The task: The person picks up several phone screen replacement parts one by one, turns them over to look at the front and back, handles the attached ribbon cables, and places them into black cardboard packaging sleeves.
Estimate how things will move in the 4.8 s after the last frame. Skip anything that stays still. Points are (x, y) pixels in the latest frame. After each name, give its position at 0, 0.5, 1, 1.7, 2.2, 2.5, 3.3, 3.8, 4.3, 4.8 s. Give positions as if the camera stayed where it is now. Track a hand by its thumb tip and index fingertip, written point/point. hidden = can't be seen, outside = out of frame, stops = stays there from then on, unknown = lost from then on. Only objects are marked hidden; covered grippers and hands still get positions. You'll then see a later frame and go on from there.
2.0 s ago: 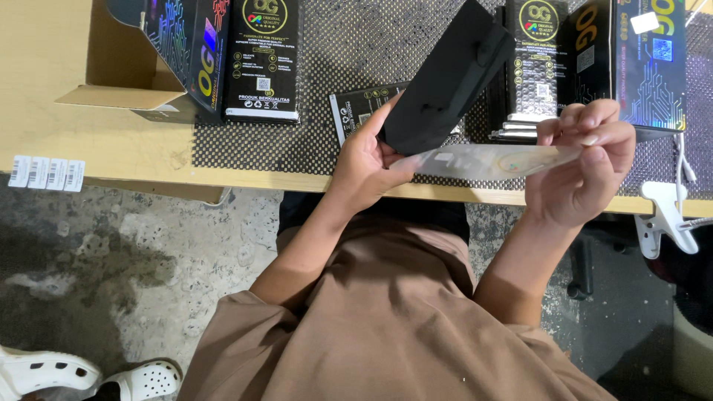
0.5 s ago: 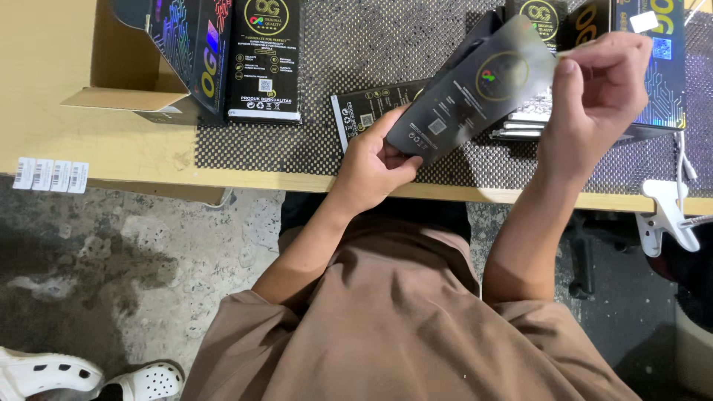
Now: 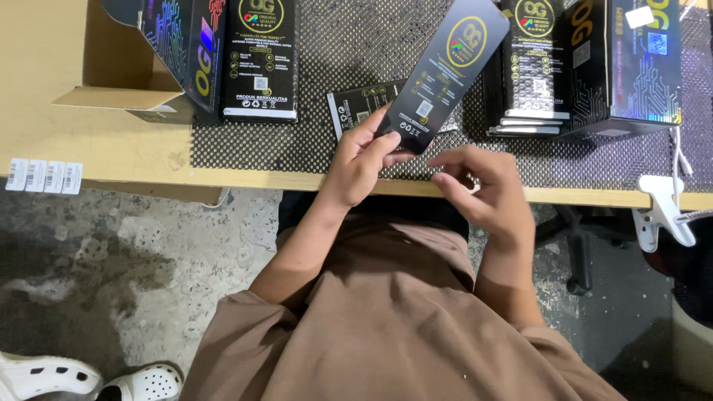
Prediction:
phone screen with printed protective film: (443, 76) (446, 74) (445, 76) (450, 80) (455, 96) (440, 75) (424, 100) (419, 105) (416, 108) (454, 91)
left hand: (401, 134)/(408, 102) (393, 132)/(403, 98) (392, 134)/(400, 99) (390, 138)/(400, 102) (402, 146)/(415, 114) (387, 135)/(394, 96) (430, 145)/(412, 91) (428, 107)/(422, 94) (389, 90)/(406, 89) (428, 169)/(428, 136)
right hand: (433, 173)/(428, 160) (434, 162)/(425, 129) (441, 158)/(431, 134) (494, 114)/(486, 99) (503, 88)/(491, 27) (474, 109)/(471, 118) (425, 151)/(422, 141) (422, 155)/(416, 143) (426, 152)/(419, 140) (450, 135)/(443, 118)

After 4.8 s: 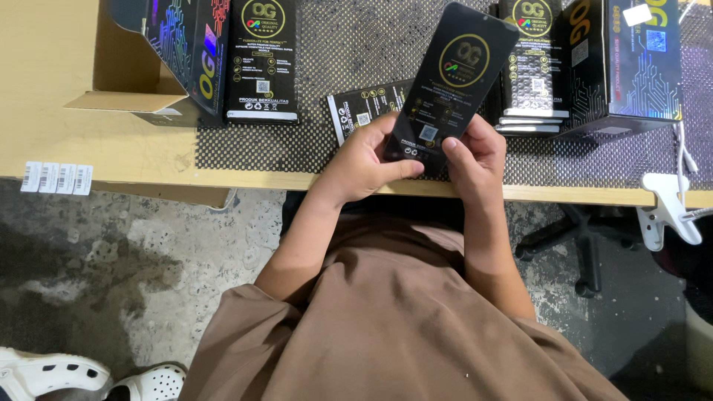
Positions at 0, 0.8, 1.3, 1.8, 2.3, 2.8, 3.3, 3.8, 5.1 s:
phone screen with printed protective film: (450, 91) (439, 96) (440, 96) (415, 82) (414, 84) (417, 86) (424, 87) (443, 100) (366, 67)
left hand: (426, 169)/(426, 136) (422, 134)/(421, 137) (394, 115)/(421, 136) (399, 137)/(407, 112) (401, 133)/(408, 106) (404, 136)/(413, 115) (410, 139)/(422, 119) (403, 137)/(420, 106) (370, 155)/(359, 89)
right hand: (446, 135)/(440, 118) (434, 142)/(432, 122) (436, 141)/(431, 125) (421, 132)/(420, 136) (431, 130)/(423, 128) (451, 122)/(427, 129) (445, 122)/(429, 120) (431, 135)/(432, 119) (373, 206)/(358, 193)

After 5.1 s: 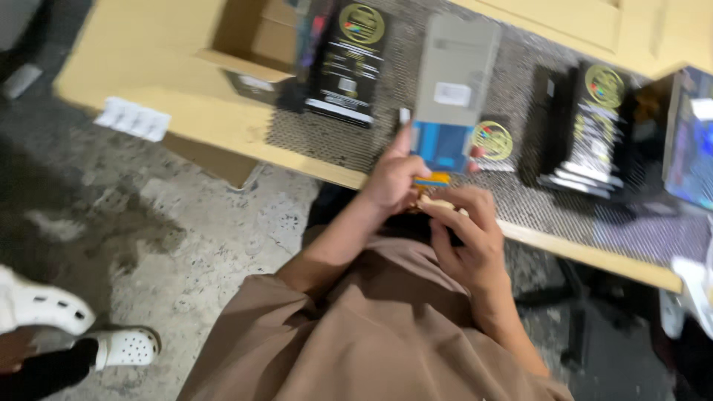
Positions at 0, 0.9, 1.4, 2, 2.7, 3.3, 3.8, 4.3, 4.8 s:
phone screen with printed protective film: (453, 95) (439, 89) (432, 90) (456, 101) (482, 125) (489, 129) (493, 136) (488, 123) (511, 142)
small white barcode sticker: (157, 126) (157, 126) (162, 124) (332, 174) (493, 114) (488, 118) (498, 120) (480, 106) (499, 129)
left hand: (435, 174)/(439, 113) (425, 164)/(439, 97) (422, 167)/(438, 93) (432, 158)/(438, 106) (455, 167)/(471, 135) (468, 168)/(486, 145) (468, 174)/(483, 143) (458, 164)/(480, 140) (481, 206)/(501, 165)
right hand: (435, 220)/(425, 205) (158, 183)/(158, 147) (157, 153)/(150, 129) (337, 202)/(319, 171) (488, 116)/(517, 128) (504, 101)/(575, 106) (538, 118)/(609, 115) (503, 237)/(487, 231) (536, 242)/(501, 248)

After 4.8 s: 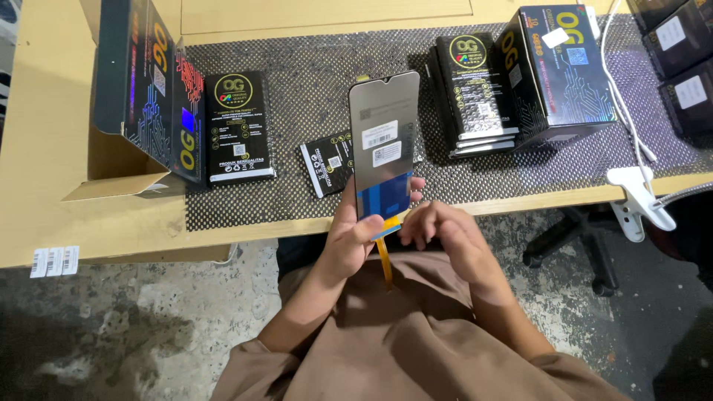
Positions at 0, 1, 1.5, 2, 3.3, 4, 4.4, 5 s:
phone screen with printed protective film: (384, 147) (481, 151) (505, 163) (533, 142) (430, 179) hidden hidden hidden
black OG packaging sleeve: (332, 162) (332, 162) (357, 153) (372, 188) (413, 179) (471, 108) (477, 104) (471, 89)
left hand: (381, 217)/(390, 169) (430, 196)/(455, 160) (404, 182)/(379, 123) (414, 220)/(410, 148) (440, 211)/(397, 130) (438, 188)/(438, 137) (460, 178)/(451, 126) (357, 165)/(361, 134)
right hand: (450, 225)/(431, 240) (450, 213)/(460, 162) (494, 193)/(505, 173) (522, 173)/(538, 159) (447, 200)/(448, 159) (505, 147)/(516, 121) (496, 145)/(525, 115) (463, 169)/(473, 140)

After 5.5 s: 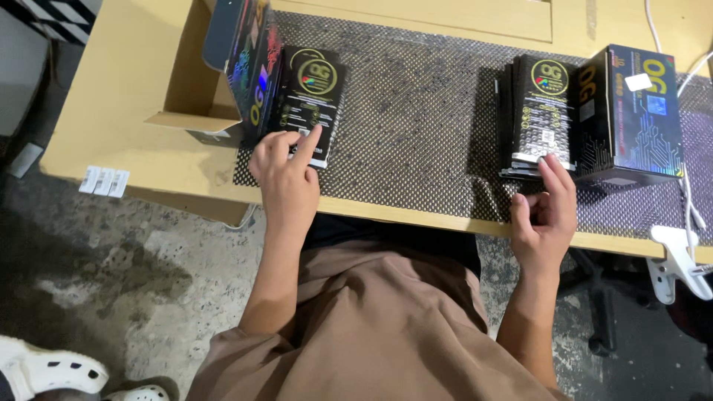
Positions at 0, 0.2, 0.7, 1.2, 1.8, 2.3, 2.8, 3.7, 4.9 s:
black OG packaging sleeve: (311, 108) (299, 104) (418, 172) (438, 160) (434, 179) (427, 165) (412, 153) (372, 141) (372, 141)
phone screen with orange ribbon cable: hidden hidden hidden hidden hidden (527, 192) (530, 186) (465, 77) (443, 95)
left hand: (302, 168)/(320, 129) (297, 160)/(316, 135) (364, 204)/(386, 199) (415, 193)/(400, 110) (402, 194)/(413, 135) (401, 190)/(409, 128) (422, 197)/(395, 128) (430, 138)/(425, 165) (431, 135)/(413, 163)
right hand: (521, 192)/(545, 163) (521, 202)/(526, 181) (493, 182)/(495, 137) (475, 181)/(503, 177) (470, 191)/(459, 182) (554, 207)/(549, 219) (583, 205)/(574, 205) (434, 162)/(448, 134) (427, 169)/(425, 174)

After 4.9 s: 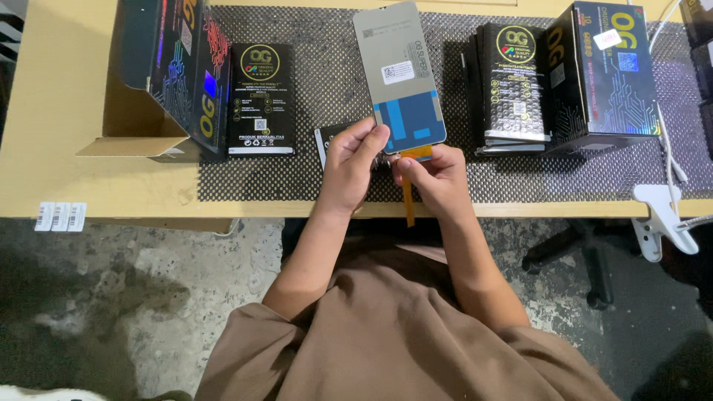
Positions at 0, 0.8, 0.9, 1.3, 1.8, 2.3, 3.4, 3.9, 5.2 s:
phone screen with orange ribbon cable: (399, 78) (394, 72) (393, 70) (377, 63) (376, 74) (395, 95) (419, 93) (436, 111) (410, 84)
left hand: (391, 124)/(376, 156) (387, 128)/(402, 126) (380, 127)/(391, 127) (370, 126)/(380, 114) (364, 125)/(365, 89) (378, 150)/(375, 98) (409, 163)/(404, 113) (405, 189)/(405, 164) (412, 171)/(404, 153)
right hand: (396, 158)/(394, 163) (423, 153)/(400, 170) (417, 153)/(404, 179) (402, 198)/(397, 205) (409, 246)/(405, 232) (398, 185)/(394, 165) (404, 164)/(441, 93) (453, 135)/(453, 103) (388, 241)/(388, 241)

